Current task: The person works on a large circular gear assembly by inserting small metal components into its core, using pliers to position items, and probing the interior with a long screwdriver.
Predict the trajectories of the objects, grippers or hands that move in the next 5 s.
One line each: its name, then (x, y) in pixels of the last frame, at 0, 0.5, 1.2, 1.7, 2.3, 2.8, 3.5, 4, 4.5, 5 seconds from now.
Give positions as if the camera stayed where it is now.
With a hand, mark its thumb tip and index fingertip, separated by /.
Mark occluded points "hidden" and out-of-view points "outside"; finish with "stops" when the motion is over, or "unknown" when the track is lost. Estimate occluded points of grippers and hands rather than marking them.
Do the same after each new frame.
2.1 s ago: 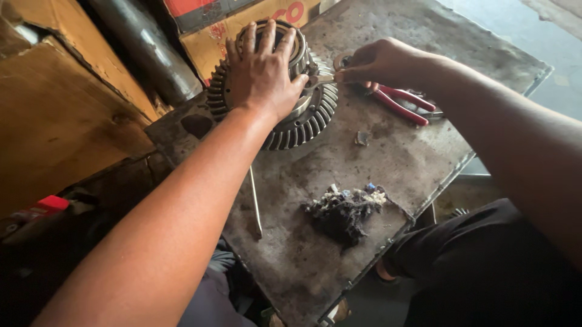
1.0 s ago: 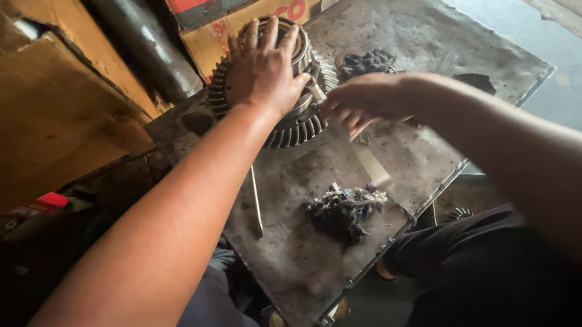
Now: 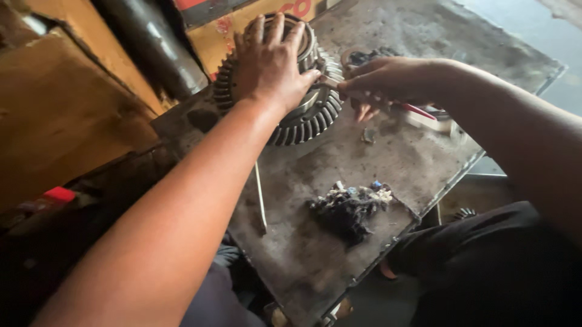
steel combination wrench: (387, 104) (307, 154) (387, 69) (394, 97) (376, 105) stops
left hand: (318, 75)/(298, 19) (318, 79)/(299, 18) (316, 67)/(309, 28) (311, 88)/(310, 77) (321, 72)/(310, 62) (296, 75)/(306, 70) (315, 85)/(316, 63) (304, 77)/(313, 73) (317, 89)/(314, 71) (313, 85)/(311, 72)
right hand: (341, 88)/(350, 107) (307, 104)/(302, 121) (360, 56)/(369, 69) (375, 86)/(381, 84) (321, 57)/(326, 52) (323, 64)/(326, 54) (322, 60)/(331, 57) (323, 62)/(335, 58) (321, 60)/(327, 53) (319, 64)/(322, 48)

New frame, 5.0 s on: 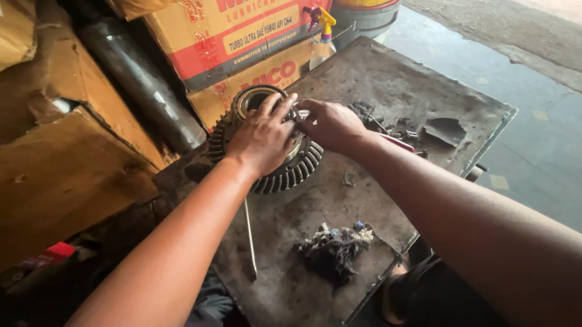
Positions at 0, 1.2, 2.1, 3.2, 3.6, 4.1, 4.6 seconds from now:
left hand: (291, 138)/(289, 127) (295, 135)/(291, 117) (288, 136)/(287, 99) (286, 131)/(277, 97) (287, 136)/(276, 98) (286, 127)/(271, 105) (287, 130)/(273, 109)
right hand: (295, 121)/(297, 107) (295, 125)/(304, 123) (287, 139)/(288, 126) (289, 138)/(299, 134) (290, 140)/(293, 133) (288, 136)/(295, 132) (285, 137)/(299, 134)

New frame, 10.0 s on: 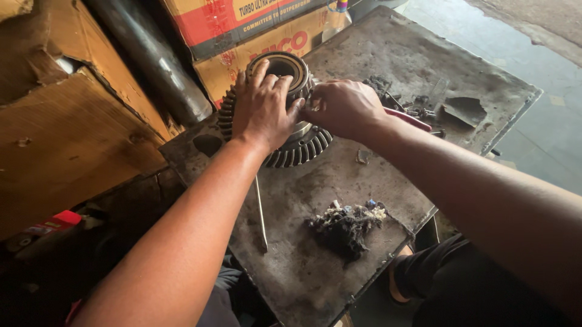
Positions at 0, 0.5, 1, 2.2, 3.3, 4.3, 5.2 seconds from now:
right hand: (302, 113)/(319, 110) (303, 113)/(305, 103) (301, 110)/(309, 104) (299, 107)/(310, 101) (304, 111)/(318, 107) (304, 109)/(319, 107) (305, 108)/(314, 104)

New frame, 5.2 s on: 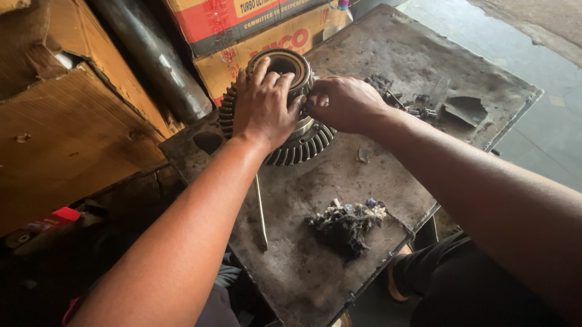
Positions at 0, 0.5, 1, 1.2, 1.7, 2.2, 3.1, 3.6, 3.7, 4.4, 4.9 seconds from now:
left hand: (303, 96)/(288, 72) (303, 96)/(288, 72) (303, 95)/(289, 71) (303, 95)/(289, 72) (304, 96)/(289, 71) (303, 96)/(288, 71) (316, 113)/(310, 71) (313, 115)/(310, 89) (309, 108)/(310, 93) (314, 108)/(306, 102) (313, 115)/(306, 94)
right hand: (307, 106)/(316, 102) (304, 105)/(315, 102) (306, 105)/(322, 105) (303, 104)/(319, 103) (306, 106)/(316, 100) (303, 102)/(323, 63) (310, 108)/(318, 88) (312, 107)/(312, 82) (317, 105)/(312, 85) (316, 92)/(316, 84) (316, 92)/(318, 83)

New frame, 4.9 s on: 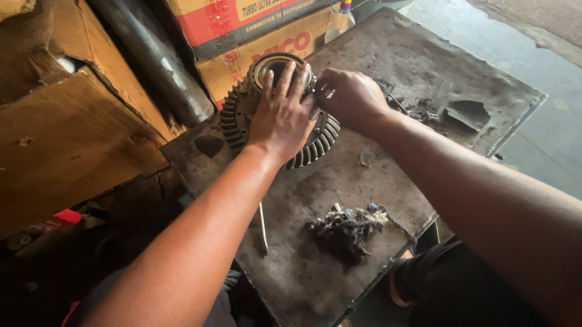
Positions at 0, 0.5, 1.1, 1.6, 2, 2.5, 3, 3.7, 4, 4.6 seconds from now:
large ring gear assembly: (279, 113) (280, 113) (279, 117) (281, 117) (281, 117) (281, 117) (285, 114) (284, 119) (288, 125) (286, 125)
left hand: (315, 120)/(308, 99) (317, 117)/(311, 101) (322, 101)/(324, 76) (323, 95)/(317, 79) (346, 109)/(343, 75) (375, 101)/(349, 49) (331, 107)/(315, 71) (290, 117)/(274, 75) (271, 81)/(246, 70) (265, 74)/(273, 85)
right hand: (318, 97)/(320, 87) (318, 92)/(318, 88) (323, 64)/(319, 58) (320, 67)/(300, 103) (346, 63)/(314, 102) (359, 71)/(351, 95) (397, 64)/(387, 83) (370, 92)/(377, 93) (330, 87)/(330, 96) (305, 74)/(313, 71)

